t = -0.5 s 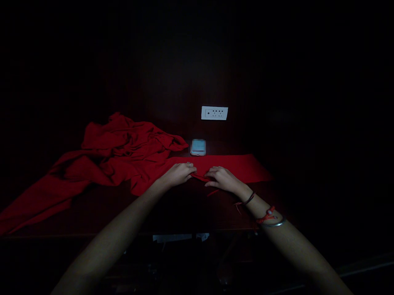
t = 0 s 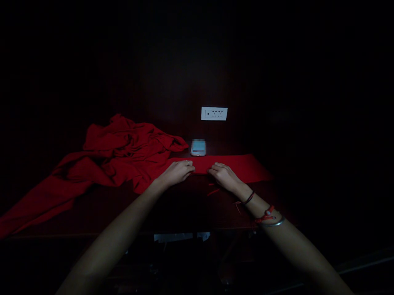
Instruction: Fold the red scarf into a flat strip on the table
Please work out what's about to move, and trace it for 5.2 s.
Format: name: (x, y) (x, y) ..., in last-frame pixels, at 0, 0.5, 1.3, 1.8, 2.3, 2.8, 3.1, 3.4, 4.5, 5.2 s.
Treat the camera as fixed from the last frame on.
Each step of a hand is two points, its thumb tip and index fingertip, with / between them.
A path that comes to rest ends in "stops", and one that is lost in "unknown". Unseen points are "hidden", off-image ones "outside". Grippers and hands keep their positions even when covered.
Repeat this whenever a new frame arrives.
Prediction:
red scarf: (205, 166) (206, 169) (207, 171) (209, 170) (212, 169) (213, 169) (213, 169) (213, 170) (218, 175) (217, 174)
left hand: (190, 172)/(192, 174) (186, 184)/(193, 186) (200, 185)/(200, 171) (203, 188)/(208, 181) (211, 182)/(212, 182) (208, 182)/(214, 186) (207, 183)/(215, 185) (207, 185)/(214, 189) (218, 185)/(219, 172) (222, 180)/(217, 166)
right hand: (211, 174)/(209, 175) (211, 183)/(209, 184) (213, 186)/(211, 169) (226, 179)/(221, 173) (229, 183)/(226, 183) (230, 185)/(227, 186) (232, 183)/(228, 184) (233, 186)/(228, 189) (234, 194)/(230, 195) (223, 169)/(227, 160)

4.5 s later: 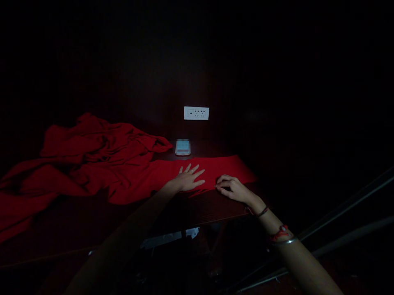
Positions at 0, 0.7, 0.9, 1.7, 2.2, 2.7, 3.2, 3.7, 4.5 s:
left hand: (204, 181)/(204, 170) (207, 176)/(202, 164) (204, 176)/(197, 163) (206, 183)/(204, 169) (207, 183)/(207, 180) (206, 180)/(207, 181) (208, 180)/(209, 182) (210, 176)/(212, 177) (206, 175)/(197, 161)
right hand: (218, 189)/(215, 190) (208, 166)/(210, 157) (207, 164)/(212, 158) (217, 179)/(212, 173) (216, 182)/(215, 181) (218, 181)/(218, 182) (219, 185)/(216, 183) (222, 180)/(217, 179) (206, 167)/(211, 158)

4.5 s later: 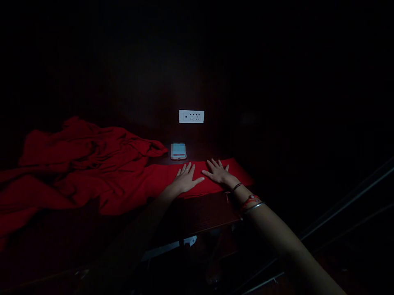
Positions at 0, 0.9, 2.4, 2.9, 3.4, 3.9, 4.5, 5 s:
red scarf: (198, 175) (195, 182) (187, 178) (188, 183) (189, 186) (190, 183) (190, 184) (193, 176)
left hand: (204, 179)/(194, 165) (187, 194)/(189, 177) (167, 185)/(172, 187) (166, 194)/(171, 199) (157, 203)/(173, 203) (163, 195)/(168, 195) (177, 181)/(170, 168) (181, 175)/(177, 166)
right hand: (203, 171)/(208, 161) (201, 184)/(202, 171) (197, 184)/(196, 185) (199, 194)/(198, 194) (203, 198)/(199, 199) (209, 192)/(204, 189) (197, 180)/(197, 167) (196, 173)/(198, 164)

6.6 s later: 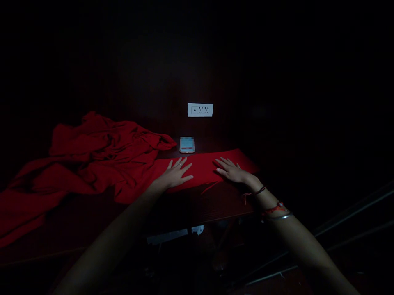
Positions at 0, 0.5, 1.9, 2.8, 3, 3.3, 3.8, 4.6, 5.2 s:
red scarf: (201, 170) (201, 170) (203, 164) (206, 167) (206, 167) (206, 168) (210, 169) (210, 165) (210, 164)
left hand: (194, 177)/(192, 164) (203, 183)/(207, 173) (199, 176)/(200, 177) (193, 182)/(200, 185) (191, 183)/(201, 186) (191, 179)/(200, 182) (202, 174)/(206, 176) (214, 182)/(218, 179) (213, 180)/(216, 181)
right hand: (215, 171)/(215, 162) (225, 173)/(224, 165) (219, 178)/(216, 178) (219, 180)/(219, 181) (221, 180)/(219, 181) (221, 180)/(219, 181) (234, 169)/(228, 166) (238, 178)/(234, 176) (238, 176)/(237, 177)

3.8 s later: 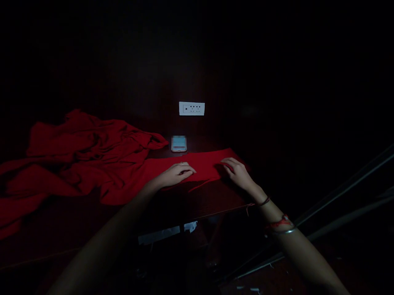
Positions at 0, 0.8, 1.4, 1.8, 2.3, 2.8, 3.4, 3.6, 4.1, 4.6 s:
red scarf: (198, 166) (199, 162) (198, 162) (200, 164) (200, 163) (201, 163) (198, 166) (189, 166) stops
left hand: (193, 171)/(196, 173) (205, 180)/(209, 176) (204, 178)/(207, 179) (204, 180)/(209, 182) (202, 180)/(206, 182) (206, 175)/(210, 177) (200, 173)/(199, 165) (198, 178)/(190, 165) (190, 180)/(179, 164) unknown
right hand: (224, 166)/(218, 163) (228, 174)/(225, 173) (228, 173)/(227, 174) (230, 178)/(228, 176) (231, 177)/(230, 177) (221, 167)/(219, 162) (204, 163)/(207, 156) (204, 164)/(208, 157) (190, 167)/(191, 160) unknown

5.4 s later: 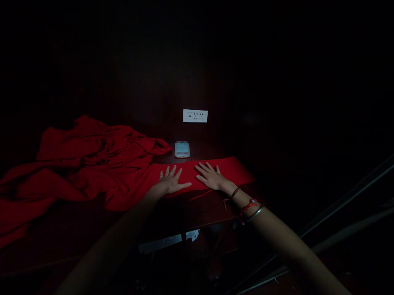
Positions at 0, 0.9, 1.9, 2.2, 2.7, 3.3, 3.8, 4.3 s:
red scarf: (193, 175) (188, 177) (185, 175) (183, 177) (184, 173) (186, 168) stops
left hand: (192, 184)/(181, 169) (174, 195)/(178, 184) (153, 194)/(161, 192) (154, 195)/(157, 193) (157, 184)/(163, 183) (164, 180)/(167, 180) (169, 181)/(168, 180) (170, 184)/(170, 183)
right hand: (198, 176)/(197, 166) (194, 192)/(192, 188) (187, 188)/(188, 190) (188, 193)/(187, 193) (195, 184)/(193, 183) (195, 178)/(194, 177) stops

